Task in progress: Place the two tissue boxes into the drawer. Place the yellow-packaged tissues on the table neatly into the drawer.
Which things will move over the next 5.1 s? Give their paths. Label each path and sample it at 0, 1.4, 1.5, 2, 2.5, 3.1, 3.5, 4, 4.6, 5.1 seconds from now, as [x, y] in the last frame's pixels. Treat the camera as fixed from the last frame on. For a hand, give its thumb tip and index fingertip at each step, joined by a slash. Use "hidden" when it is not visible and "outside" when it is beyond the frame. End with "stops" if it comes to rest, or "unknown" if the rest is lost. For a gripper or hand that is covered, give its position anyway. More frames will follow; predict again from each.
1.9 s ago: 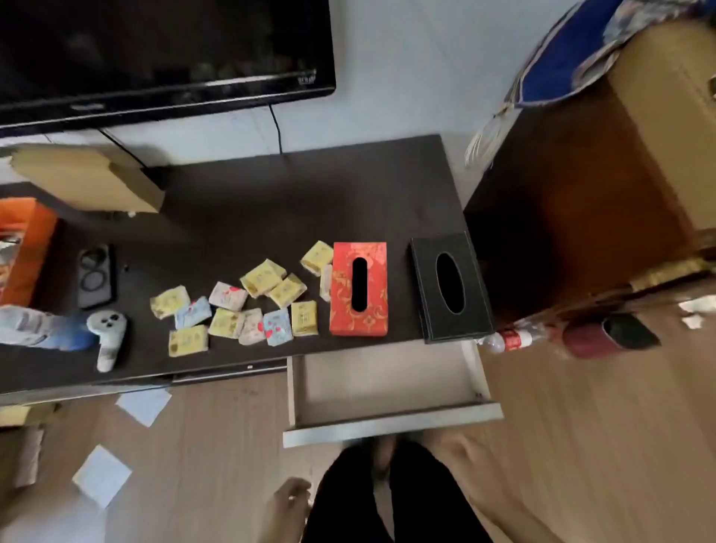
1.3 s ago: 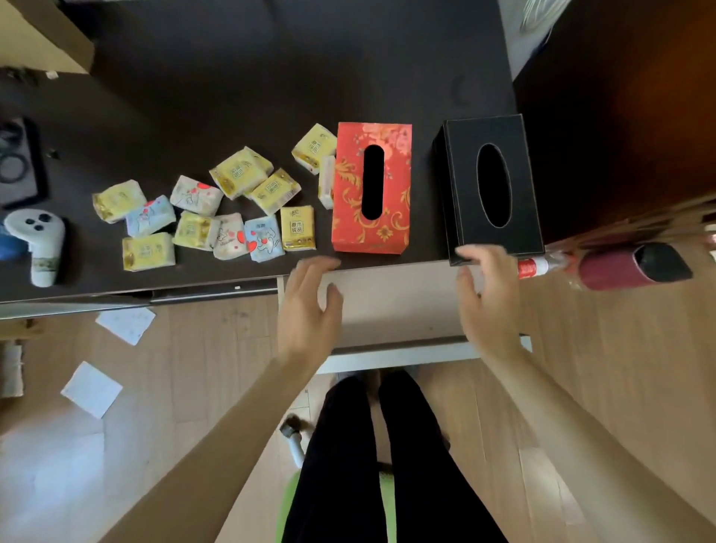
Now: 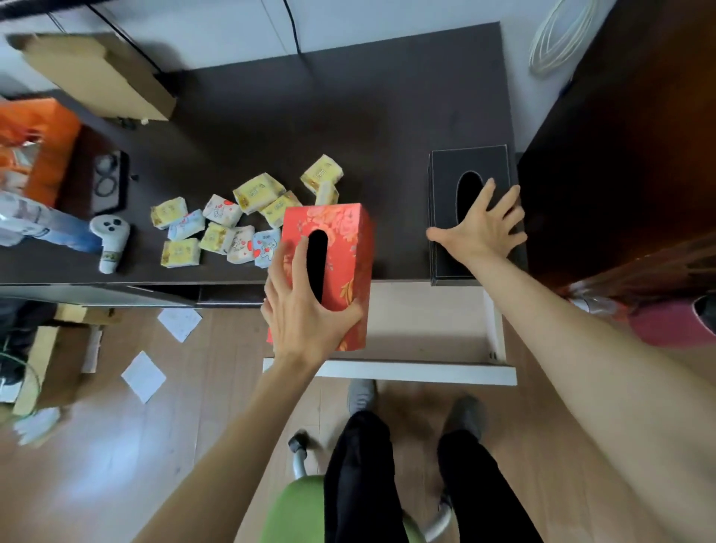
red floral tissue box: [322, 274] [346, 340] [345, 348] [368, 363] [369, 365] [390, 365] [391, 366] [397, 375] stops
black leather tissue box: [474, 213] [457, 336] [457, 344] [457, 358] stops
yellow tissue pack: [280, 209] [280, 209] [280, 209] [280, 209] [280, 209] [280, 209] [280, 209] [280, 209] [283, 195] [283, 317]
yellow tissue pack: [326, 195] [326, 195] [326, 195] [326, 195] [326, 195] [326, 195] [326, 195] [326, 195] [358, 223] [345, 271]
left hand: [363, 299]/[307, 235] [380, 371]/[344, 328] [379, 376]/[341, 334] [404, 386]/[367, 344] [372, 367]/[332, 340] [386, 369]/[355, 337] [373, 365]/[368, 341] [256, 234]/[258, 218] [273, 203]/[278, 185] [270, 313]/[287, 296]
right hand: [424, 234]/[491, 182] [414, 357]/[462, 330] [413, 366]/[459, 338] [415, 377]/[459, 348] [424, 386]/[459, 365] [459, 405]/[464, 393] [441, 375]/[443, 361] [317, 218]/[324, 207] [356, 226]/[374, 195] [340, 276]/[354, 254]

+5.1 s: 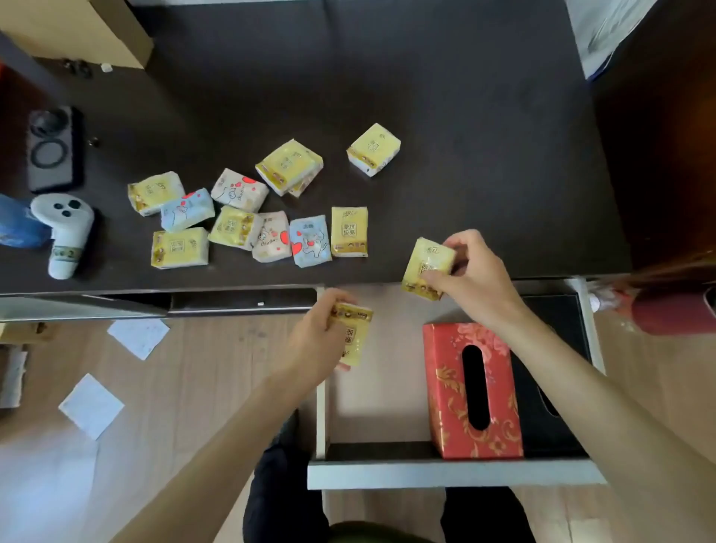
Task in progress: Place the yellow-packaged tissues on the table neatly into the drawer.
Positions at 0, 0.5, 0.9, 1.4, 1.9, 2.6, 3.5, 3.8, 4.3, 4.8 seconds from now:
yellow tissue pack: [350, 333] [373, 326] [367, 316] [368, 325] [367, 340] [363, 337] [368, 333] [363, 330] stops
yellow tissue pack: [428, 269] [414, 319] [410, 330] [404, 337] [401, 333] [396, 335] [391, 332] stops
left hand: [331, 327]/[359, 304] [377, 322]/[372, 304] [370, 313]/[364, 296] [367, 345]/[367, 311] [377, 353]/[351, 331] [361, 356]/[357, 327] [367, 356]/[370, 314] [350, 339]/[348, 316] [289, 201]/[288, 172] [297, 172]/[289, 130]
right hand: [426, 276]/[443, 247] [412, 324]/[403, 298] [404, 331]/[408, 314] [394, 364]/[400, 320] [396, 357]/[410, 325] [394, 357]/[400, 325] [386, 357]/[391, 312] [398, 329]/[403, 332] [377, 201]/[386, 185] [336, 263]/[337, 198]

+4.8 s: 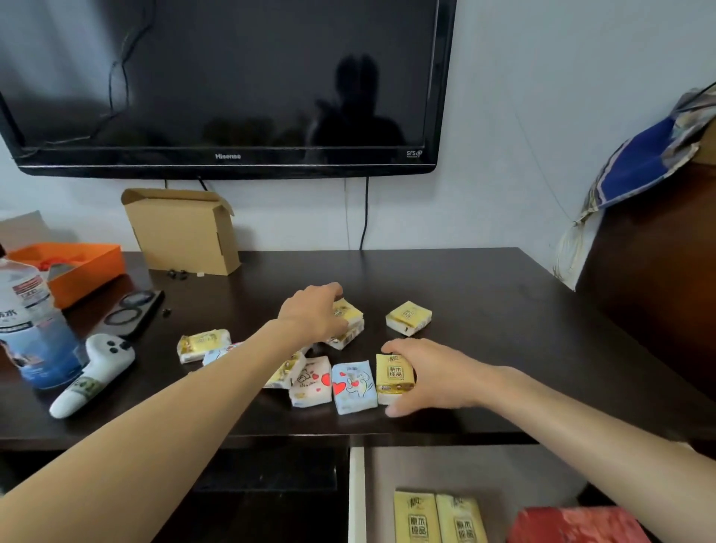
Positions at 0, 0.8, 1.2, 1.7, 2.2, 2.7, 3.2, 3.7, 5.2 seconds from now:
yellow tissue pack: [345, 313] [414, 520] outside outside outside outside outside outside outside
yellow tissue pack: [394, 377] [489, 483] outside outside outside outside outside outside outside
left hand: [345, 322]/[341, 292] [443, 533]/[432, 491] outside outside outside outside outside outside [243, 390]/[195, 369]
right hand: [383, 408]/[381, 344] [480, 530]/[469, 448] outside outside outside outside outside outside [332, 339]/[350, 301]

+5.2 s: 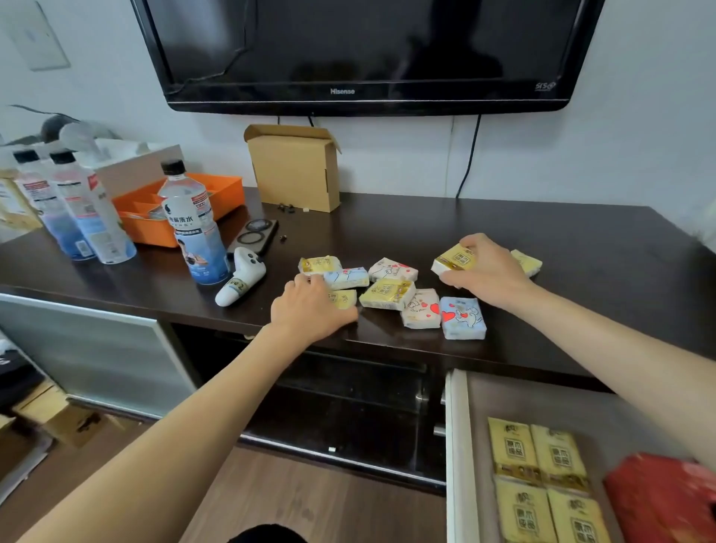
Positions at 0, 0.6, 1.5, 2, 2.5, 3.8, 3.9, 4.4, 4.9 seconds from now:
yellow tissue pack: [339, 299] [429, 362] outside outside outside outside outside outside outside
yellow tissue pack: [455, 261] [488, 328] outside outside outside outside stops
left hand: [362, 306]/[319, 284] [440, 333]/[411, 351] outside outside outside outside outside outside/[534, 525] [543, 500]/[515, 467]
right hand: [442, 274]/[461, 241] [469, 357]/[486, 317] outside outside outside outside outside outside [601, 481]/[573, 473]

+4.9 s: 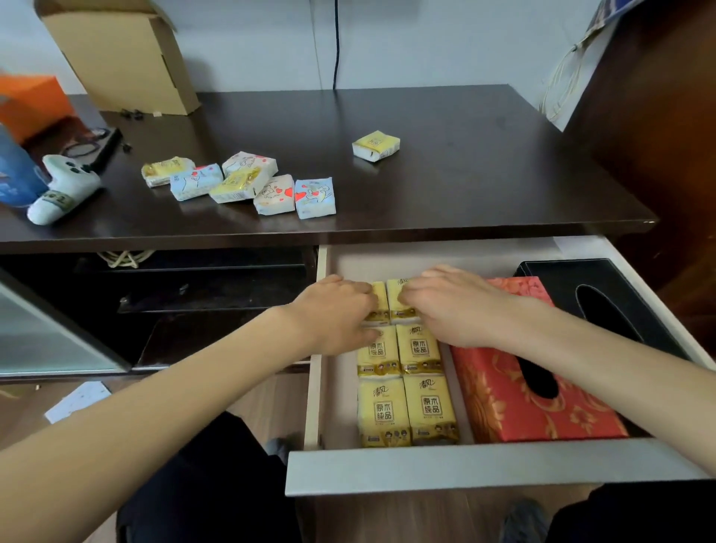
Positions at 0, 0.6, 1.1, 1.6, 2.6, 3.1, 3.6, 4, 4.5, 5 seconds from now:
yellow tissue pack: [167, 170] [167, 170] [167, 170] [162, 163] [154, 151] [297, 197] [380, 277] [373, 290] [378, 305] [377, 304]
yellow tissue pack: [376, 146] [376, 146] [376, 146] [356, 149] [298, 136] [388, 190] [437, 246] [422, 301] [416, 309] [416, 304]
left hand: [382, 331]/[366, 315] [378, 312]/[375, 303] [290, 174]/[293, 165] [196, 150]/[197, 141] [145, 157]/[139, 146] [296, 208]/[299, 156] [380, 277]/[382, 252] [374, 296]/[368, 264] [377, 304]/[376, 267] [373, 328]/[373, 290]
right hand: [426, 306]/[411, 308] [418, 292]/[413, 306] [372, 152]/[366, 158] [349, 148]/[372, 131] [299, 131]/[302, 127] [393, 184]/[394, 194] [447, 265]/[444, 244] [426, 278]/[427, 263] [411, 330]/[407, 285] [408, 331]/[417, 299]

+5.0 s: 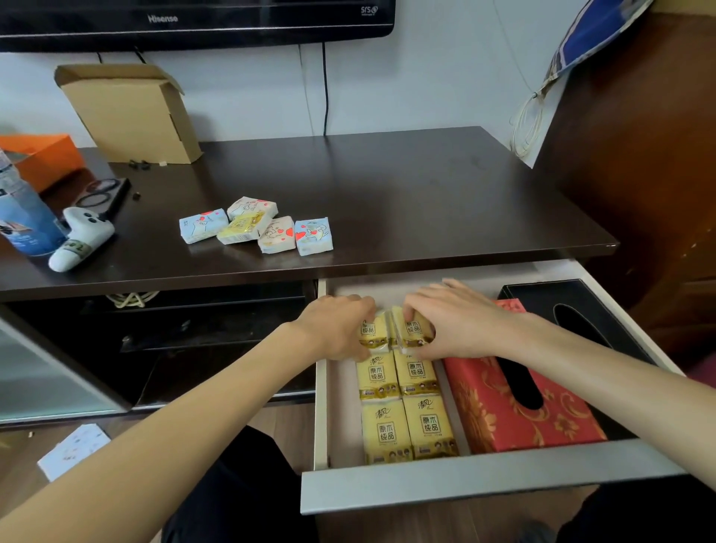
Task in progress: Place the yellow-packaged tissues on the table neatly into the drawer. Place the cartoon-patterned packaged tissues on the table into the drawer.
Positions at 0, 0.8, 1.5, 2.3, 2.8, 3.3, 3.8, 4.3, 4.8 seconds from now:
blue cartoon tissue pack: [204, 225] [204, 225] [204, 225] [208, 225] [238, 321] [271, 429] stops
blue cartoon tissue pack: [313, 235] [313, 235] [313, 237] [320, 231] [355, 255] [338, 243] [337, 243] [330, 250] [344, 249]
left hand: [372, 354]/[370, 318] [373, 343]/[368, 314] [250, 248]/[253, 242] [203, 240]/[196, 219] [249, 258]/[249, 256] [250, 259]/[248, 255] [248, 252]/[246, 254] [251, 205]/[246, 202] [264, 232]/[240, 194]
right hand: [404, 355]/[411, 324] [396, 345]/[400, 315] [317, 244]/[314, 233] [307, 251]/[305, 208] [340, 281]/[345, 236] [323, 265]/[331, 228] [321, 264]/[328, 228] [314, 269]/[321, 234] [331, 276]/[327, 228]

